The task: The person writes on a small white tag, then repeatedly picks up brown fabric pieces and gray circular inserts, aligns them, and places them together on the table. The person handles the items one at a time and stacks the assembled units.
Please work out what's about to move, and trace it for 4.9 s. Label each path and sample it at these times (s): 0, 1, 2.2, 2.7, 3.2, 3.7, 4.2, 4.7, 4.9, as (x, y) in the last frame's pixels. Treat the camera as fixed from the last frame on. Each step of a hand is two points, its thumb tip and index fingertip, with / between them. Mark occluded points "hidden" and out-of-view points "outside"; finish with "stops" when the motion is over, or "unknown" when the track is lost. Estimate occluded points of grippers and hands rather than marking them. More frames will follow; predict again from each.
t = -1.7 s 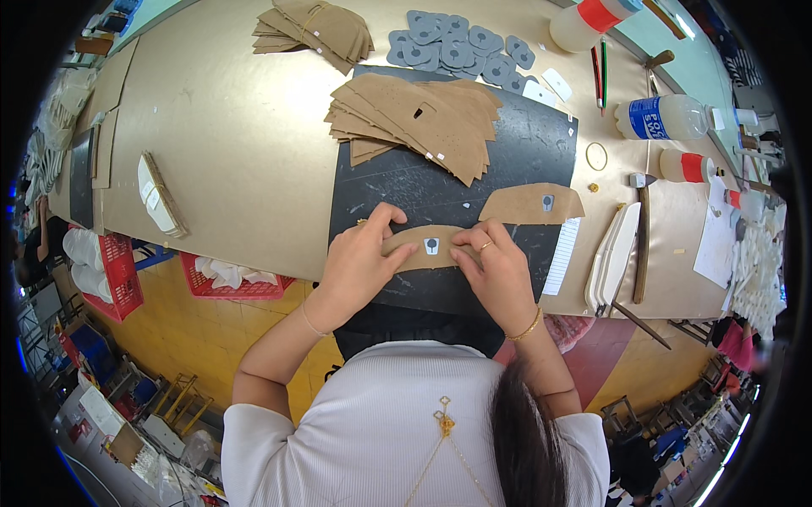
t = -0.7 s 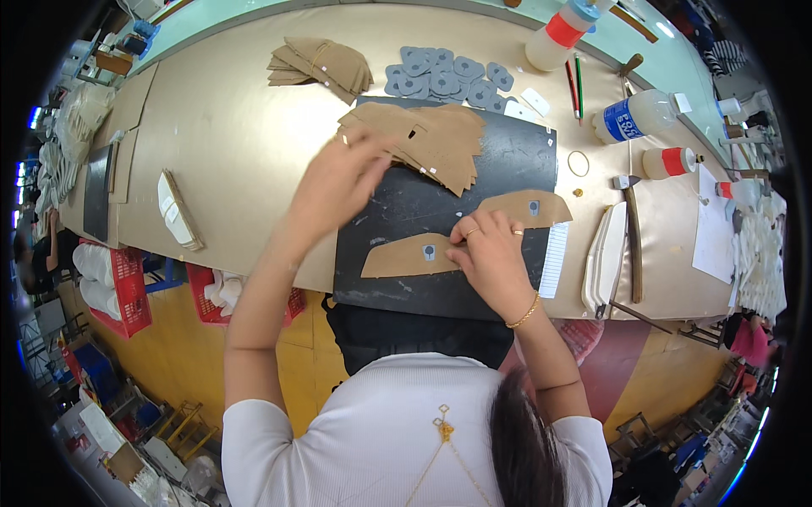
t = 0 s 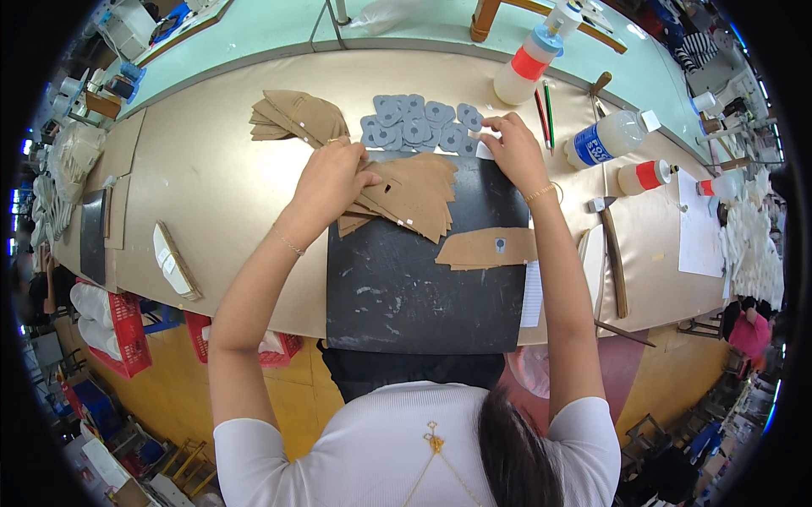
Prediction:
brown fabric piece with cutout: (391, 193) (486, 378) (417, 307) (417, 306) (417, 306) (416, 306) (411, 303) (408, 307) (436, 295)
gray rounded insert: (475, 123) (426, 292) (417, 305) (417, 305) (417, 305) (417, 305) (417, 305) (414, 305) (445, 292)
left hand: (376, 179)/(360, 168) (460, 373)/(447, 362) (402, 315)/(393, 303) (402, 312)/(392, 299) (403, 313)/(392, 301) (398, 314)/(399, 302) (401, 324)/(416, 310) (359, 185)/(360, 163) (364, 184)/(361, 165)
right hand: (484, 140)/(486, 126) (431, 286)/(428, 274) (446, 311)/(448, 298) (445, 312)/(448, 297) (445, 310)/(447, 299) (450, 313)/(431, 296) (435, 312)/(427, 282) (437, 303)/(438, 288) (471, 291)/(470, 280)

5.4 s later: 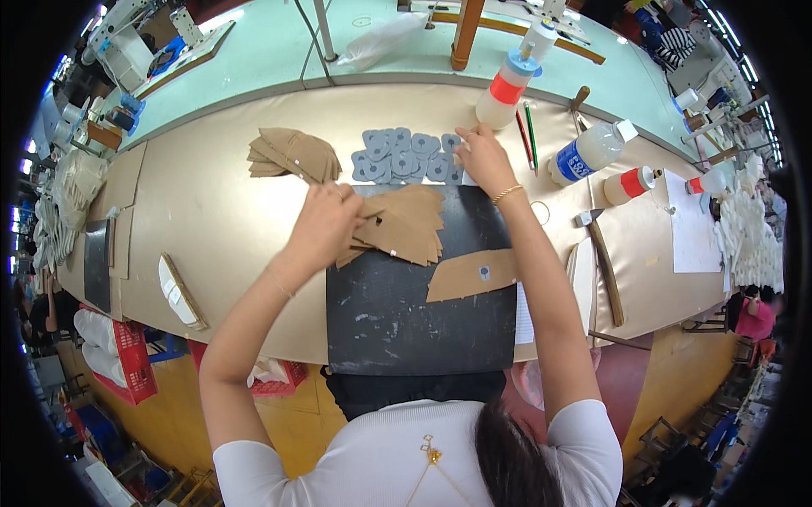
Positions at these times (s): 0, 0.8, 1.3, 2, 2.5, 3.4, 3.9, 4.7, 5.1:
brown fabric piece with cutout: (383, 221) (423, 331) (441, 413) (422, 341) stops
gray rounded insert: (450, 142) (454, 219) (418, 337) stops
left hand: (355, 222)/(356, 213) (409, 349)/(395, 341) (428, 428)/(410, 414) (403, 346)/(386, 332) (401, 346)/(385, 331) unknown
right hand: (456, 152)/(458, 137) (455, 218)/(452, 206) (427, 341)/(424, 319) (443, 339)/(450, 319) stops

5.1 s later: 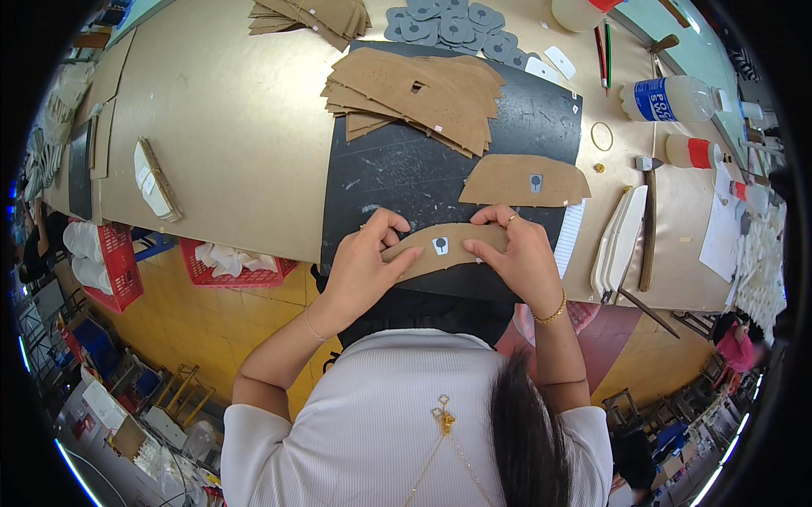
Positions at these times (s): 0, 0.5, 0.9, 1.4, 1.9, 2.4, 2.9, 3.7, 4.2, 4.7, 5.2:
brown fabric piece with cutout: (440, 246) (441, 245) (440, 245) (437, 245) (433, 245) (521, 190) stops
brown fabric piece with cutout: (415, 91) (415, 91) (415, 91) (415, 91) (415, 91) (418, 94) (415, 96) (448, 166) (498, 336) (439, 278) (440, 281)
gray rounded insert: (440, 245) (440, 245) (440, 245) (440, 245) (439, 239) (522, 192) stops
gray rounded insert: hidden hidden hidden hidden hidden hidden (492, 51) (430, 80) (440, 243) stops
left hand: (418, 250)/(401, 230) (418, 250)/(401, 230) (416, 253)/(407, 233) (421, 271)/(444, 257) (375, 115)/(391, 83) (389, 80)/(383, 63) (392, 87)/(378, 73) (417, 224)/(417, 214) (469, 378)/(487, 367) (418, 277)/(419, 243) (418, 284)/(414, 249)
right hand: (469, 242)/(480, 221) (469, 242)/(479, 220) (468, 244)/(476, 221) (462, 252)/(437, 234) (465, 234)/(465, 216) (566, 162)/(574, 152) (491, 52)/(501, 42) (431, 78)/(429, 64) (440, 237)/(443, 220) (461, 286)/(465, 278) (471, 279)/(473, 268)

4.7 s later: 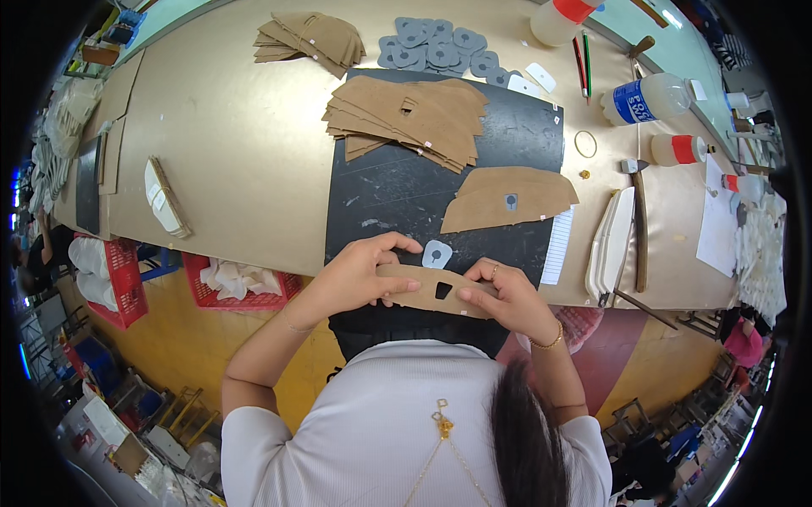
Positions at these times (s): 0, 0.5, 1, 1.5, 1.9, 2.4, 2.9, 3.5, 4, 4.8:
brown fabric piece with cutout: (436, 289) (438, 292) (433, 261) (432, 260) (432, 258) (432, 259) (433, 259) (433, 256) (424, 257) (510, 194)
gray rounded insert: (436, 255) (436, 255) (436, 255) (436, 255) (436, 255) (436, 255) (436, 255) (436, 255) (433, 258) (516, 194)
left hand: (416, 287)/(416, 255) (417, 294)/(412, 262) (413, 262)/(401, 253) (415, 262)/(399, 251) (414, 260)/(399, 251) (416, 259)/(398, 250) (415, 262)/(401, 251) (413, 277)/(432, 268) (377, 98)/(375, 81) (395, 122)/(394, 113)
right hand: (457, 295)/(461, 287) (467, 287)/(468, 277) (462, 271)/(467, 259) (459, 271)/(467, 257) (460, 271)/(467, 259) (459, 269)/(467, 258) (460, 269)/(458, 254) (455, 266)/(448, 239) (451, 265)/(452, 248) (490, 85)/(496, 71)

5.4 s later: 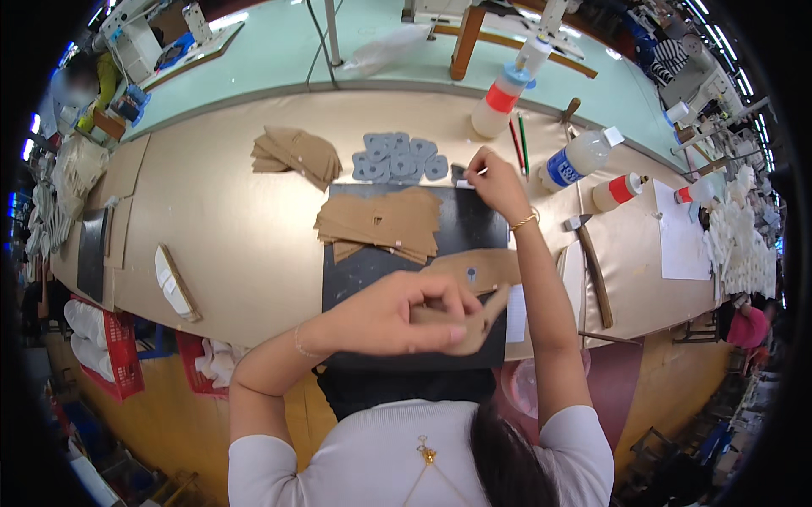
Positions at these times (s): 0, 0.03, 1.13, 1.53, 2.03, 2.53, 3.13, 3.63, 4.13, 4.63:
brown fabric piece with cutout: (466, 333) (473, 345) (437, 401) (429, 364) (424, 345) stops
gray rounded insert: (461, 172) (464, 175) (424, 339) stops
left hand: (458, 324)/(448, 316) (458, 348)/(447, 339) (423, 410)/(398, 396) (415, 377)/(394, 377) (406, 349)/(397, 339) (409, 347)/(403, 338) unknown
right hand: (467, 176)/(472, 170) (471, 177)/(476, 170) (442, 372)/(439, 361) (448, 357)/(453, 354) (449, 345)/(453, 342) (445, 345)/(449, 338) (445, 346)/(449, 339) (445, 345)/(449, 338) (443, 346)/(448, 337) (446, 349)/(434, 335)

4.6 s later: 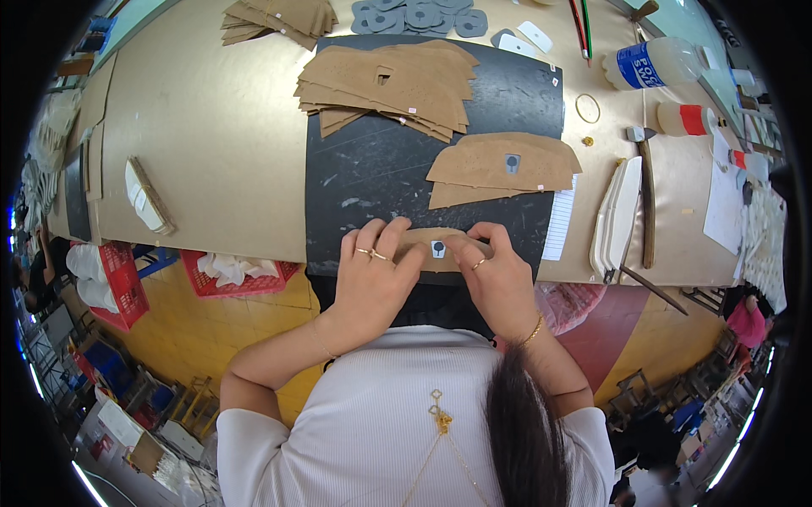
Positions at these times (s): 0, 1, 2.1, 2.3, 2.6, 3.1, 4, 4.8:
brown fabric piece with cutout: (436, 250) (509, 168) stops
brown fabric piece with cutout: (383, 77) (383, 77) (389, 86) (390, 82) (424, 120) (495, 340) (460, 311) (441, 322)
gray rounded insert: (438, 248) (517, 173) stops
gray rounded insert: (501, 38) (501, 38) (510, 47) (527, 19) (541, 60) (448, 237) (451, 256) (439, 245)
left hand: (411, 264)/(422, 246) (355, 78)/(352, 52) (360, 75)/(356, 63) (369, 98)/(378, 85) (433, 150)/(430, 140) (471, 339)/(470, 327) (444, 329)/(449, 318) (427, 326)/(434, 313)
right hand: (464, 261)/(451, 243) (565, 170)/(565, 134) (512, 38)/(511, 38) (528, 13)/(524, 10) (542, 63)/(538, 40) (460, 227)/(460, 217) (462, 267)/(472, 233) (446, 315)/(449, 277)

